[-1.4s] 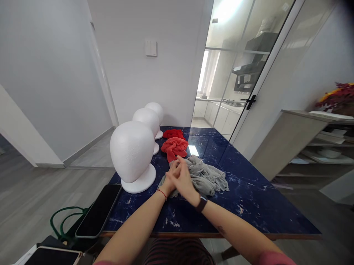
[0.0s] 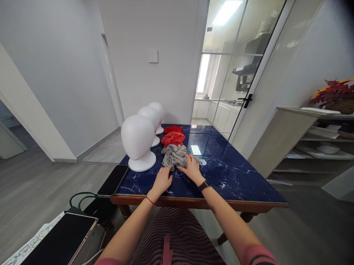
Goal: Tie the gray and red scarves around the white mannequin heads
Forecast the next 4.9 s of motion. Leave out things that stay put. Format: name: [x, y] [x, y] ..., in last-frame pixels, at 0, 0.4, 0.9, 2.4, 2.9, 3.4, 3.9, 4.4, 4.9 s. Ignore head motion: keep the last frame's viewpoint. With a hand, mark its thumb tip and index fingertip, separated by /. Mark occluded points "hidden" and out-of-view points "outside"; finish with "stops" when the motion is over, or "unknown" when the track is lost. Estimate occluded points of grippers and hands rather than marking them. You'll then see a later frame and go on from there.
left hand: [170, 176]/[173, 167] [169, 182]/[173, 176] [168, 183]/[173, 179] [170, 181]/[173, 178] [169, 182]/[172, 179] [170, 182]/[172, 180] [169, 183]/[172, 180] [169, 183]/[171, 180] [168, 181]/[170, 176]
right hand: [180, 164]/[185, 154] [196, 196]/[194, 192] [189, 186]/[190, 183] [190, 190]/[189, 184] [191, 192]/[189, 185] [191, 192]/[189, 185] [191, 193]/[189, 185] [191, 193]/[190, 185] [190, 187]/[189, 184]

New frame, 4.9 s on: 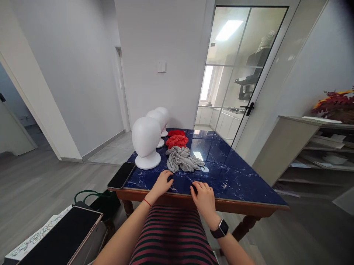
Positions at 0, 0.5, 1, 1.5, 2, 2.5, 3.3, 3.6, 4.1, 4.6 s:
white mannequin head: [147, 141] [147, 141] [147, 141] [147, 141] [146, 140] [146, 141] [177, 144] [176, 145] [176, 144] [179, 142]
gray scarf: [183, 159] [180, 159] [179, 158] [189, 158] [200, 157] [200, 158] [205, 159] stops
left hand: [172, 178]/[174, 175] [167, 165]/[170, 167] [159, 162]/[162, 165] [154, 161]/[157, 162] [151, 157]/[138, 154] [154, 156]/[139, 152] [180, 161]/[168, 156] [181, 163]/[167, 155] [177, 165]/[169, 155] [181, 162]/[171, 151]
right hand: [193, 185]/[192, 183] [174, 161]/[181, 150] [184, 163]/[183, 159] [199, 159]/[197, 156] [207, 157]/[209, 152] [191, 163]/[197, 155] [204, 162]/[207, 158] stops

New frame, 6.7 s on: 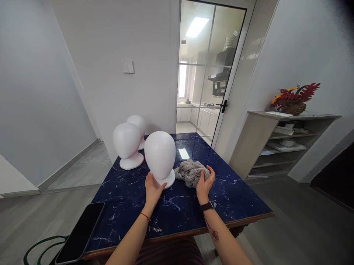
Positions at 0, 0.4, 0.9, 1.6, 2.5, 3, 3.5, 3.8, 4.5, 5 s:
gray scarf: [191, 173] [192, 187] [188, 193] [183, 197] [154, 204] [173, 186] [175, 199] [181, 187] [169, 175] [184, 189]
left hand: [164, 185]/[151, 174] [187, 223]/[183, 201] [160, 203]/[163, 202] [182, 227]/[179, 203] [101, 211]/[98, 208] [105, 205]/[106, 203] unknown
right hand: [204, 171]/[206, 167] [179, 206]/[178, 201] [214, 205]/[207, 197] [176, 232]/[171, 235] [191, 193]/[187, 194] [235, 133]/[230, 128] [200, 215]/[190, 218] [221, 142]/[217, 140] [224, 146]/[218, 143] [166, 253]/[152, 200]

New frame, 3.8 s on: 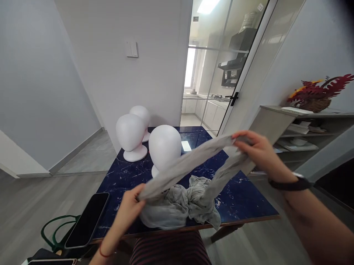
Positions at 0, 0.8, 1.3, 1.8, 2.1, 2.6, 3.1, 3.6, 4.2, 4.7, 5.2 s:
gray scarf: [188, 188] [175, 173] [192, 191] [187, 183] [181, 192] [164, 232] [182, 191] [204, 149] [201, 185] [195, 186] [191, 187]
left hand: [148, 199]/[154, 196] [108, 173]/[101, 189] [160, 223]/[161, 229] [124, 206]/[123, 211] [143, 205]/[143, 206] unknown
right hand: [236, 142]/[232, 139] [235, 144]/[228, 141] [172, 262]/[157, 201] [276, 126]/[278, 139] [215, 171]/[213, 167] [184, 246]/[183, 240] unknown

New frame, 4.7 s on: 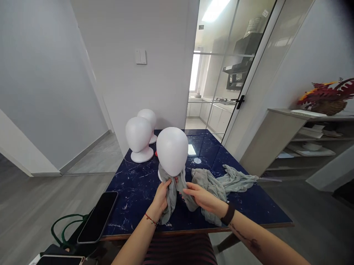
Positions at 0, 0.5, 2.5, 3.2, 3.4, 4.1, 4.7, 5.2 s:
gray scarf: [202, 188] [198, 188] [186, 174] [176, 178] [179, 182] [186, 182] [177, 198] [177, 204]
left hand: [173, 180]/[173, 178] [177, 182]/[175, 177] [167, 177]/[174, 178] [162, 175]/[174, 178] [163, 175]/[174, 179] [167, 176]/[174, 179] unknown
right hand: [183, 190]/[181, 189] [176, 199]/[174, 201] [210, 171]/[185, 169] [167, 113]/[169, 113] [179, 121]/[181, 122] [218, 179]/[213, 182] [165, 218]/[155, 224] [154, 220]/[145, 234]

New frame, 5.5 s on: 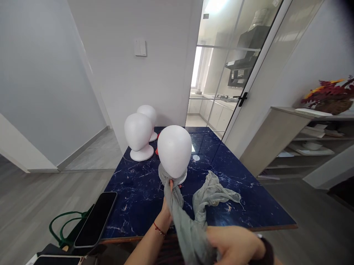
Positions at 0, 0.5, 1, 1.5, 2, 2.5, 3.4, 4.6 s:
gray scarf: [185, 210] [210, 156] [161, 169] [173, 184] [179, 190] [177, 192] [172, 203] [170, 203]
left hand: [172, 182]/[175, 180] [176, 185]/[179, 185] [170, 181]/[178, 183] [168, 180]/[179, 182] [170, 180]/[180, 182] [175, 189]/[177, 193] [167, 197]/[173, 196] [165, 204]/[168, 203]
right hand: outside [230, 128]/[218, 140] [168, 115]/[166, 113] [206, 135]/[206, 138] [191, 208]/[192, 220] [178, 208]/[174, 206] [173, 198]/[171, 201] [179, 205]/[176, 199]

